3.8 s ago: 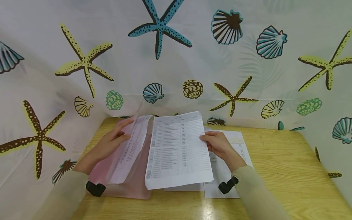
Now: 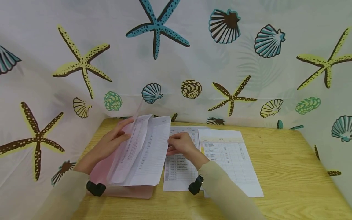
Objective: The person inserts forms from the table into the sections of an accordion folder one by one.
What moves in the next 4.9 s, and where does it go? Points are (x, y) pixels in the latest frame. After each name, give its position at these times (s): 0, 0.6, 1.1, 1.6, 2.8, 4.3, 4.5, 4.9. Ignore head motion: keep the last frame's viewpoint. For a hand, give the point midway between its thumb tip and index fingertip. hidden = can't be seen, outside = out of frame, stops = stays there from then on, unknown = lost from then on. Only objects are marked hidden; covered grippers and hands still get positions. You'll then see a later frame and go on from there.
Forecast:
black-and-white printed form: (149, 152) (144, 154) (141, 155) (139, 155) (137, 156) hidden hidden hidden
right hand: (159, 137) (150, 137) (147, 137) (144, 137) (141, 140) (188, 135) (193, 135) (204, 136)

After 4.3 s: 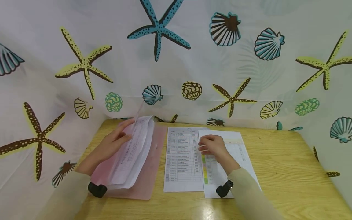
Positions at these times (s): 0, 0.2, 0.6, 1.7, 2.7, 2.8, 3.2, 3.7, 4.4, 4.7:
right hand: (189, 136) (193, 136) (204, 137) (230, 143) (229, 151) (229, 152) (227, 152) (229, 148) (230, 149) (227, 148)

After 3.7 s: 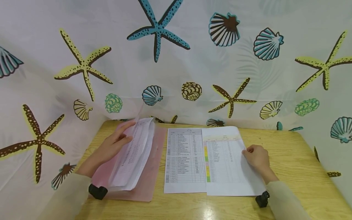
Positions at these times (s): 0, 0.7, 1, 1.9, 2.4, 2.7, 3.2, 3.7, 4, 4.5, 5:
form with yellow and green markings: (229, 160) (226, 162) (223, 162) (209, 157) (198, 156) (191, 156) (184, 156) (178, 154) (174, 154) (173, 152) (167, 152)
right hand: (229, 148) (230, 149) (227, 149) (214, 144) (205, 143) (198, 142) (192, 142) (187, 140) (183, 139) (183, 137) (179, 139)

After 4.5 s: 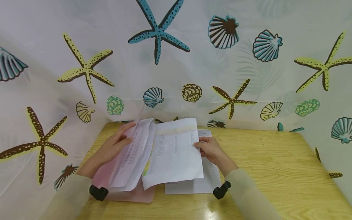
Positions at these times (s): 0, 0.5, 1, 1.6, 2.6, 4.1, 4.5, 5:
form with yellow and green markings: (174, 153) (168, 153) (166, 156) (161, 156) (157, 158) (151, 160) (150, 160) (147, 160)
right hand: (183, 138) (180, 140) (176, 144) (172, 144) (168, 145) (153, 147) (152, 146) (149, 147)

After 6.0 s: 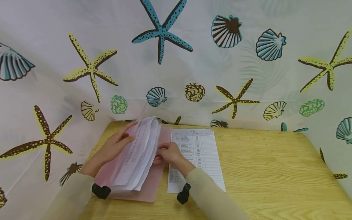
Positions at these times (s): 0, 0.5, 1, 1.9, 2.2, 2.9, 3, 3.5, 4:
right hand: (150, 145) (159, 142) (176, 136) (199, 138) (201, 138) (200, 145) stops

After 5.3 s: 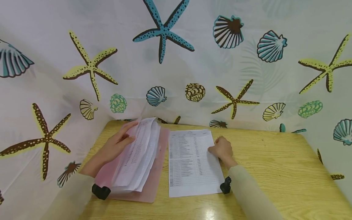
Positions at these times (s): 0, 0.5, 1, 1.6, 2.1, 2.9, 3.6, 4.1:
black-and-white printed form: (193, 161) (195, 160) (197, 158) (195, 156) (190, 156) (184, 157) (189, 161) (181, 160)
right hand: (201, 144) (201, 144) (202, 141) (201, 137) (196, 137) (190, 137) (191, 137) (187, 139)

